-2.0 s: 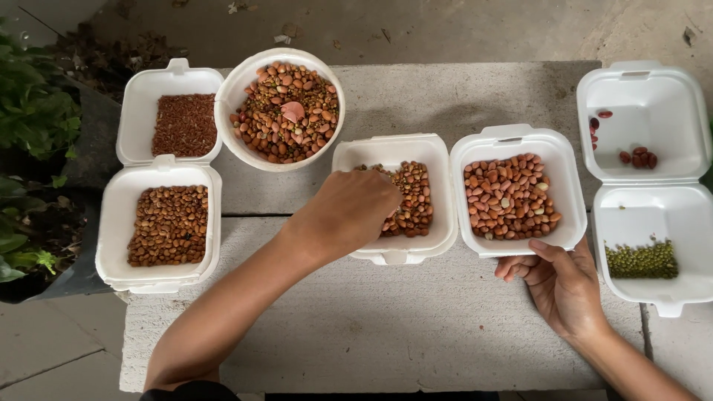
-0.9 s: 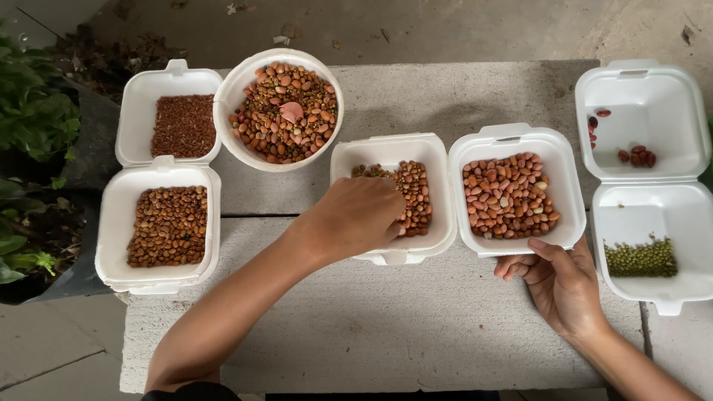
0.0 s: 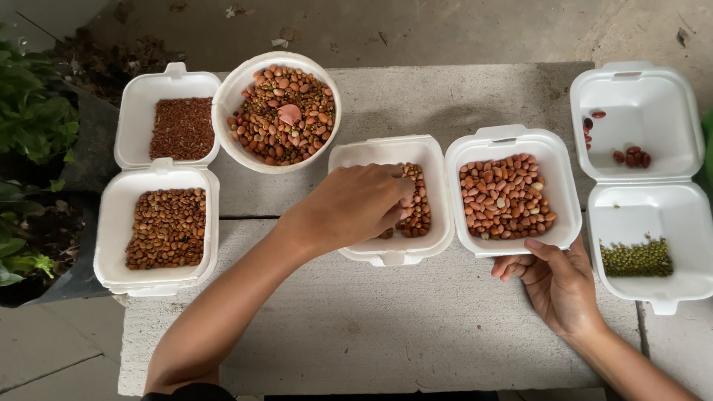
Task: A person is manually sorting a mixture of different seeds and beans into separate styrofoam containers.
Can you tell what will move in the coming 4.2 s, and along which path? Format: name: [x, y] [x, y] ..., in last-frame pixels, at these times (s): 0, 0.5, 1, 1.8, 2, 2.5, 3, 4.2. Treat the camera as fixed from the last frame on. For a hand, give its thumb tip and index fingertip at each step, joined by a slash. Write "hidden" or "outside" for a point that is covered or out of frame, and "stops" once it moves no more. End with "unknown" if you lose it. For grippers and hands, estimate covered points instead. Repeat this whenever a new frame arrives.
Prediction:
left hand: [404, 208]/[384, 217] [396, 200]/[405, 208] [390, 202]/[395, 207] [379, 189]/[390, 193] [380, 190]/[393, 192] [374, 176]/[387, 188] [370, 193]/[374, 209] [382, 159]/[404, 158]

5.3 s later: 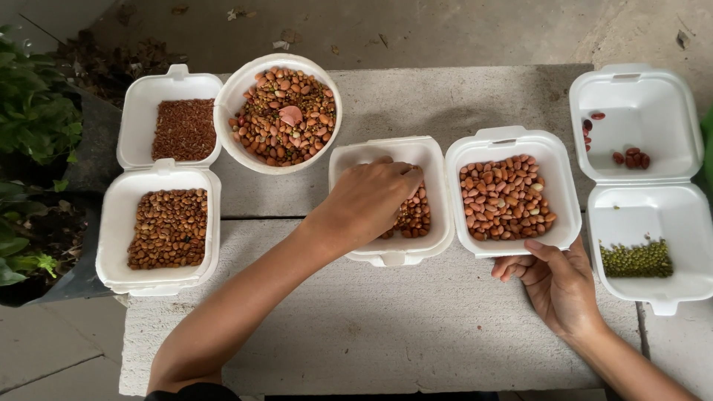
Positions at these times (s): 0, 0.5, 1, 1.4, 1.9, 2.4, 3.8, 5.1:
left hand: [378, 192]/[401, 192] [435, 161]/[459, 137] [345, 167]/[354, 183] [342, 200]/[348, 220] [343, 202]/[350, 221] [403, 197]/[405, 212] [379, 216]/[368, 221] [337, 216]/[345, 222]

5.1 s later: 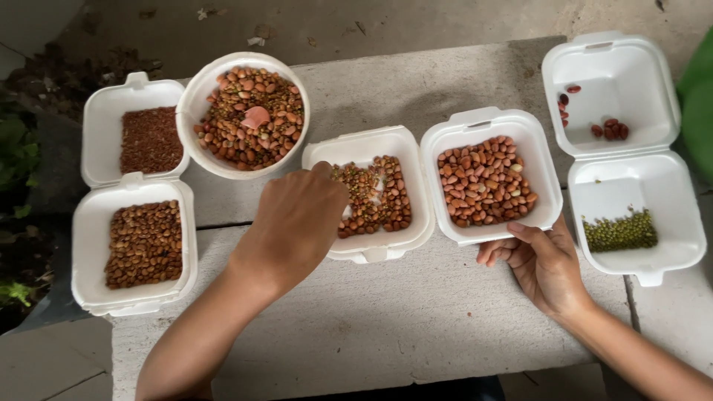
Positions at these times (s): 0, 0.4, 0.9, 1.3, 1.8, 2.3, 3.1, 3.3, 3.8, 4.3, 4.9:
left hand: [315, 216]/[325, 221] [328, 211]/[335, 234] [332, 206]/[330, 228] [376, 208]/[377, 202] [334, 152]/[352, 130] [325, 145]/[359, 131] [321, 193]/[336, 197] [339, 189]/[363, 182] [375, 204]/[394, 174] [324, 187]/[329, 195] [361, 191]/[366, 192]

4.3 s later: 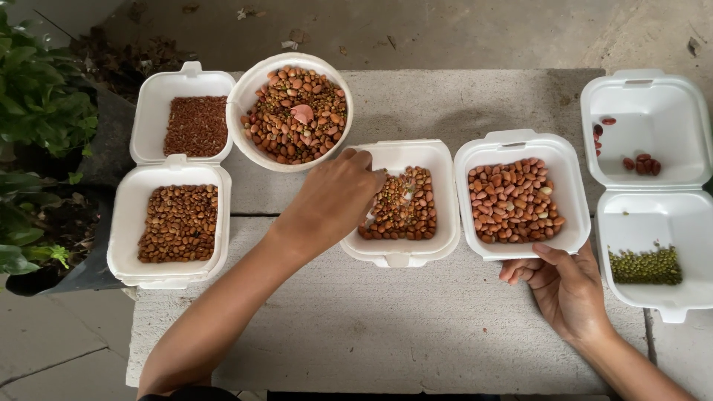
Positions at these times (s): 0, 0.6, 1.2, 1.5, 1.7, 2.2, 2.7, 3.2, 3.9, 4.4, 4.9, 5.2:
left hand: [356, 189]/[360, 197] [397, 196]/[401, 198] [356, 183]/[357, 193] [348, 189]/[353, 206] [354, 187]/[358, 200] [356, 190]/[380, 191] [356, 194]/[368, 203] [444, 193]/[458, 162] [411, 193]/[426, 179] [403, 195]/[421, 183] [407, 193]/[418, 181] [407, 189]/[410, 181]

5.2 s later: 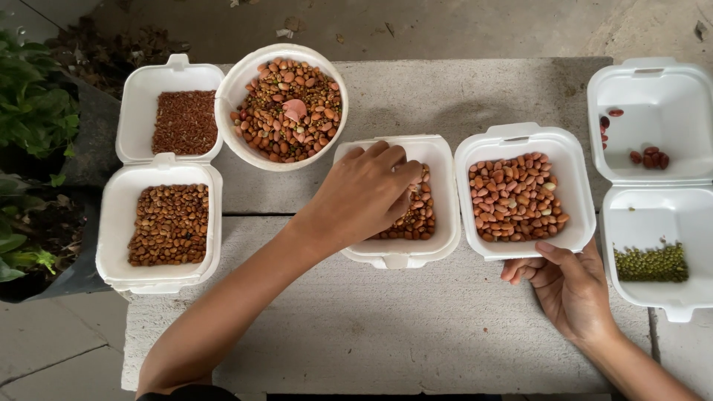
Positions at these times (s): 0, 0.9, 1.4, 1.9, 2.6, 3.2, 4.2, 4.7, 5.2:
left hand: [404, 187]/[407, 179] [379, 180]/[383, 188] [411, 187]/[420, 186] [412, 200]/[421, 193] [445, 205]/[469, 166] [414, 196]/[420, 186] [407, 176]/[419, 174] [412, 188]/[410, 186] [478, 153]/[489, 135]

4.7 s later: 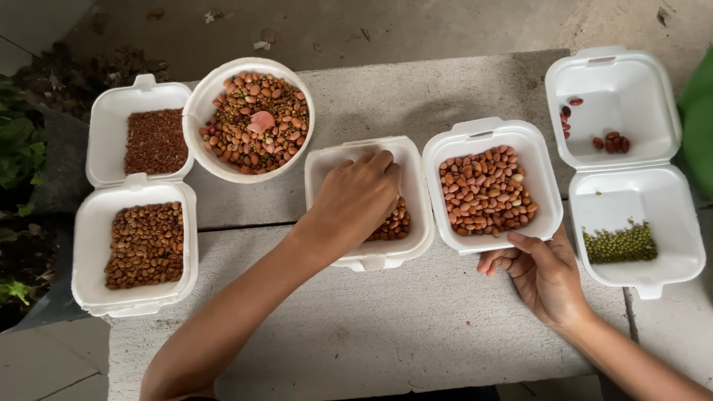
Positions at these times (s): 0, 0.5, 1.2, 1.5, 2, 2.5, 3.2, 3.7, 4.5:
left hand: [386, 190]/[383, 188] [441, 151]/[450, 133] [380, 178]/[389, 184] [381, 178]/[386, 180] [403, 163]/[404, 165] [338, 182]/[349, 193] [333, 174]/[340, 194] [364, 215]/[369, 223] [359, 216]/[351, 234]
right hand: [519, 234]/[513, 216] [517, 236]/[512, 215] [512, 238]/[515, 208] [512, 238]/[514, 209] [512, 238]/[513, 207] [512, 237]/[513, 208] [512, 238]/[514, 205] stops

